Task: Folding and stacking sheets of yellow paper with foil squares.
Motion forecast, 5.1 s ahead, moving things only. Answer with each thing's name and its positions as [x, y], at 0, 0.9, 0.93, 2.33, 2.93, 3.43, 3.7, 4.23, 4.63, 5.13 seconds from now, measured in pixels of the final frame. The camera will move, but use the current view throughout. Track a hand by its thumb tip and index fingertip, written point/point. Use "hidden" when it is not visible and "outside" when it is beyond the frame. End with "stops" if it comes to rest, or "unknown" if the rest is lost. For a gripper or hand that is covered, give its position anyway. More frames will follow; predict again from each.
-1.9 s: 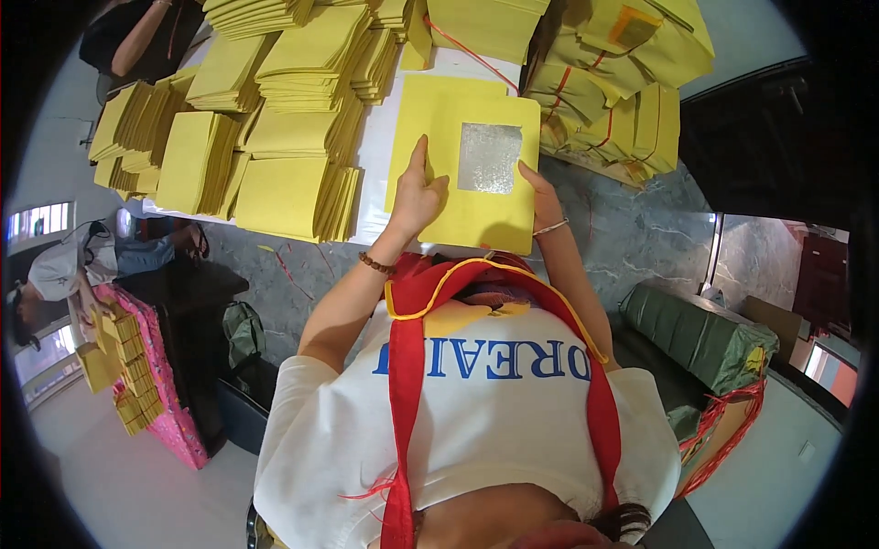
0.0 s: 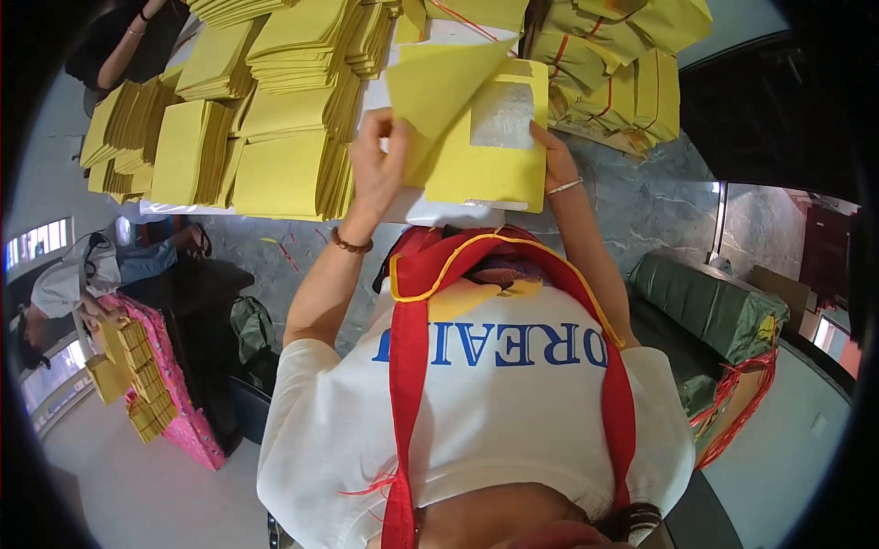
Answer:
bunch of yellow foil-square sheets: [483, 130] [532, 141] [532, 144] [489, 135] [497, 128] [478, 64] [477, 90] [476, 67] [470, 159] [464, 126]
left hand: [407, 128]/[405, 121] [477, 203]/[480, 194] [478, 204]/[481, 195] [436, 121]/[436, 105] [434, 107]/[417, 92] [425, 83]/[404, 43] [432, 105]/[418, 69] [424, 84]/[426, 67] [428, 167]/[435, 152] [428, 151]/[423, 145]
right hand: [537, 119]/[511, 115] [580, 135]/[561, 129] [572, 137]/[555, 132] [525, 137]/[523, 124] [533, 128]/[533, 107] [525, 91]/[531, 75] [508, 107]/[519, 69] [514, 83]/[509, 71] [503, 166]/[498, 152] [494, 158]/[496, 146]

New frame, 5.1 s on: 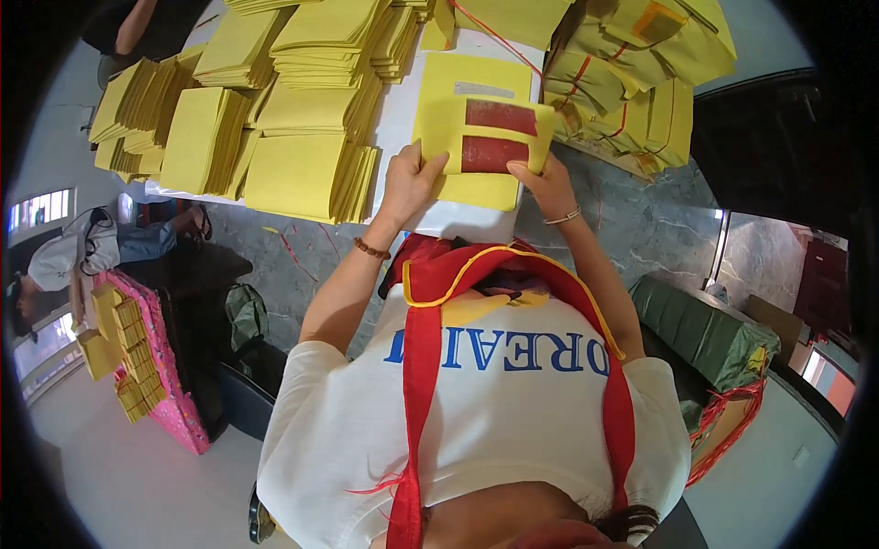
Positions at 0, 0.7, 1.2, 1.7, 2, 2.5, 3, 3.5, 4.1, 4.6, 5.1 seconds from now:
bunch of yellow foil-square sheets: [483, 140] [527, 155] [552, 145] [519, 30] [493, 169] [478, 153] [478, 141] stops
left hand: [446, 162]/[441, 155] [455, 159]/[479, 129] [521, 84]/[535, 68] [436, 40]/[441, 25] [444, 191]/[449, 185] [444, 183]/[442, 172] [440, 152]/[420, 156] [443, 151]/[421, 127] [504, 158]/[499, 127] [500, 166]/[499, 134] [476, 183]/[481, 159]
right hand: [510, 175]/[512, 163] [565, 142]/[554, 104] [557, 100]/[519, 71] [567, 66]/[560, 53] [527, 158]/[526, 146] [518, 199]/[516, 175] [518, 163]/[537, 129] [518, 163]/[517, 142] [519, 161]/[519, 141] [488, 194]/[503, 159] [499, 184]/[507, 150]

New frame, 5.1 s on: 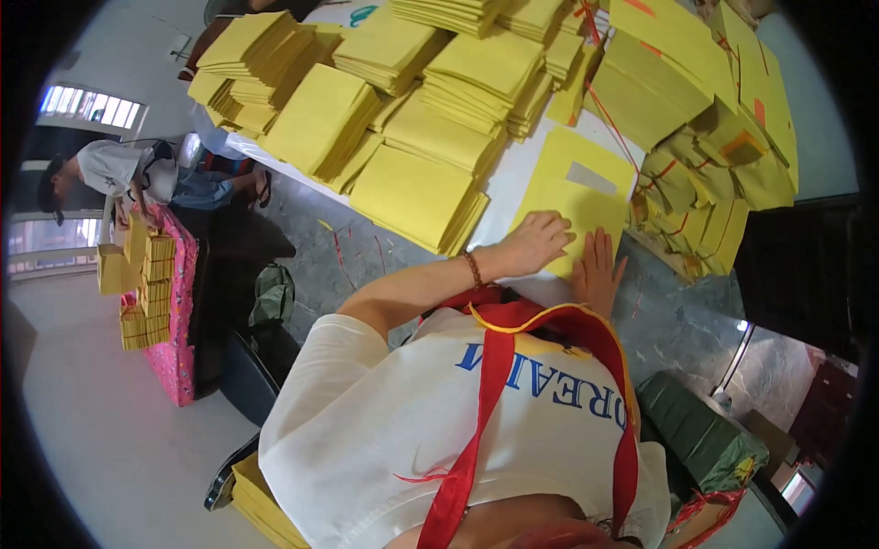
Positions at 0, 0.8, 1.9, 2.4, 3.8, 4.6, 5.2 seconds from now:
bunch of yellow foil-square sheets: [574, 222] [580, 221] [399, 151] [390, 127] [427, 197] [407, 195] [407, 195]
left hand: [561, 256]/[572, 237] [580, 243]/[590, 231] [356, 180]/[366, 147] [353, 158]/[357, 134] [415, 242]/[429, 203] [505, 248]/[522, 216] [545, 269]/[567, 242]
right hand: [578, 262]/[593, 234] [621, 237]/[626, 223] [519, 215]/[497, 195] [460, 207]/[500, 193] [474, 201]/[498, 188] outside [671, 546]/outside

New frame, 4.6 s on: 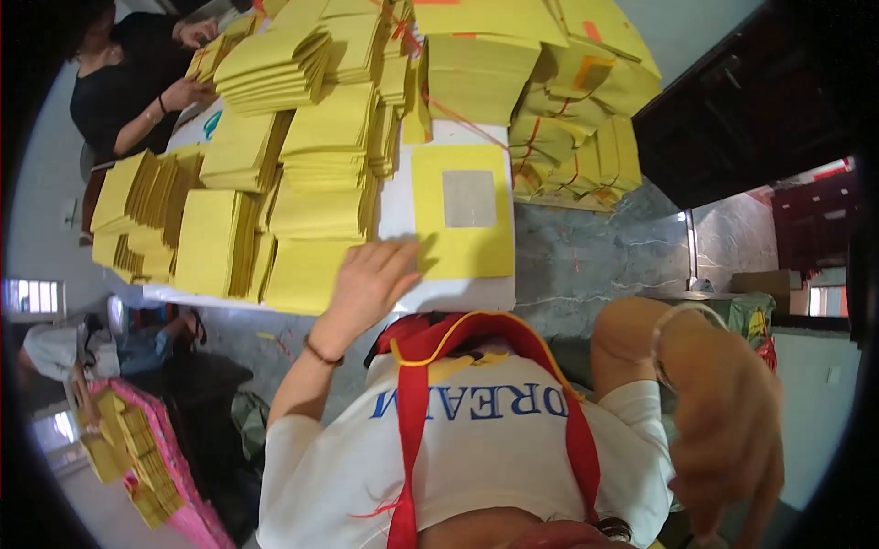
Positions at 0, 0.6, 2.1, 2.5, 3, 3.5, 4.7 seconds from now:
left hand: [415, 279]/[414, 244] [465, 276]/[470, 243] [456, 262]/[451, 255] [465, 261]/[458, 243] [479, 216]/[471, 205] [470, 212]/[458, 193] [485, 213]/[476, 199]
right hand: [700, 526]/[715, 548] [716, 431]/[728, 427] [507, 225]/[498, 221] [506, 227]/[502, 214] [477, 242]/[482, 216] [483, 240]/[485, 215] [488, 239]/[487, 215]

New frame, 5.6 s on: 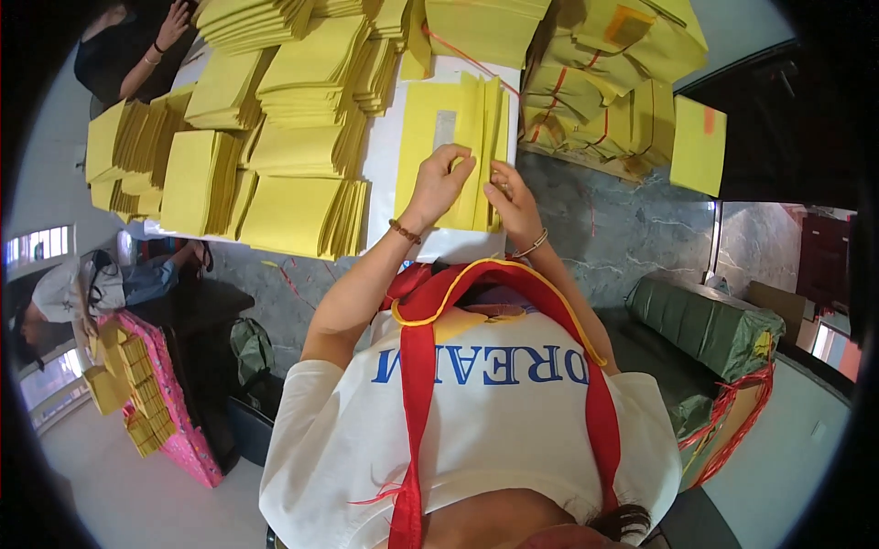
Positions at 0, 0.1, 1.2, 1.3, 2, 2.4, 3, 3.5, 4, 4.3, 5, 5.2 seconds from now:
yellow sheet with orange mark: [698, 145] [698, 145] [698, 145] [698, 145] [698, 145] [698, 145] [698, 145] [698, 145] [564, 278] [553, 285] [551, 285] [546, 289]
left hand: [472, 166]/[468, 159] [469, 171]/[465, 167] [474, 181]/[469, 175] [472, 182]/[467, 175] [459, 171]/[462, 153] [591, 164]/[597, 142] [693, 36]/[698, 5] [585, 235]/[590, 227] [558, 224]/[563, 218] [561, 222]/[565, 215] [563, 228]/[566, 221] [554, 229]/[559, 222]
right hand: [487, 190]/[491, 166] [487, 195]/[492, 171] [556, 252]/[555, 245] [555, 253]/[554, 245] [598, 337]/[595, 341] [606, 292]/[606, 289] [579, 302]/[576, 301] [581, 276]/[580, 277] [565, 273]/[565, 274] [557, 275]/[562, 277] [555, 274]/[554, 275] [546, 285]/[544, 285]

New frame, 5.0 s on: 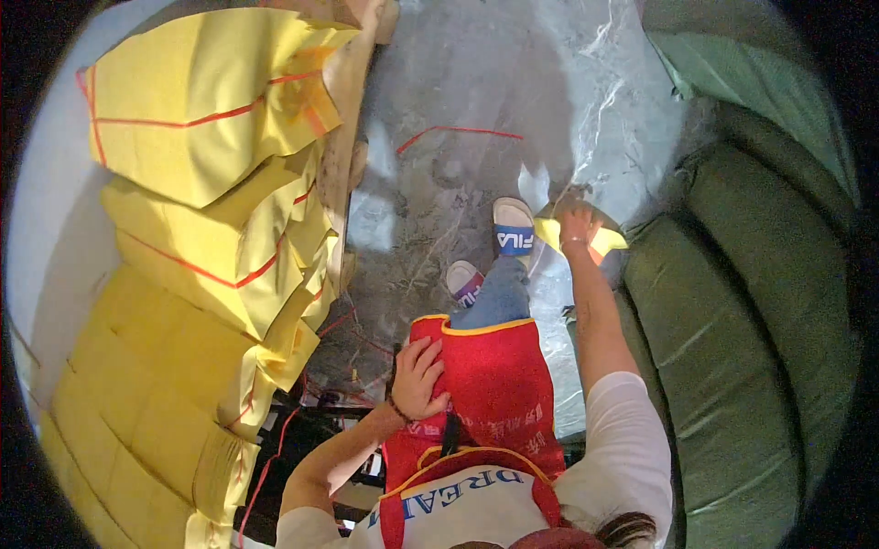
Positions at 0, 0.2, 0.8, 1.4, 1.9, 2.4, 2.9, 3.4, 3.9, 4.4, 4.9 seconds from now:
yellow sheet with orange mark: [580, 235] [581, 260] [634, 296] outside outside outside outside outside outside outside outside
left hand: [452, 394]/[442, 364] [452, 399]/[444, 368] [469, 454]/[450, 412] outside outside outside outside outside outside outside outside
right hand: [565, 219]/[566, 214] [575, 259]/[574, 258] [668, 357]/[664, 311] outside outside outside outside outside outside outside outside

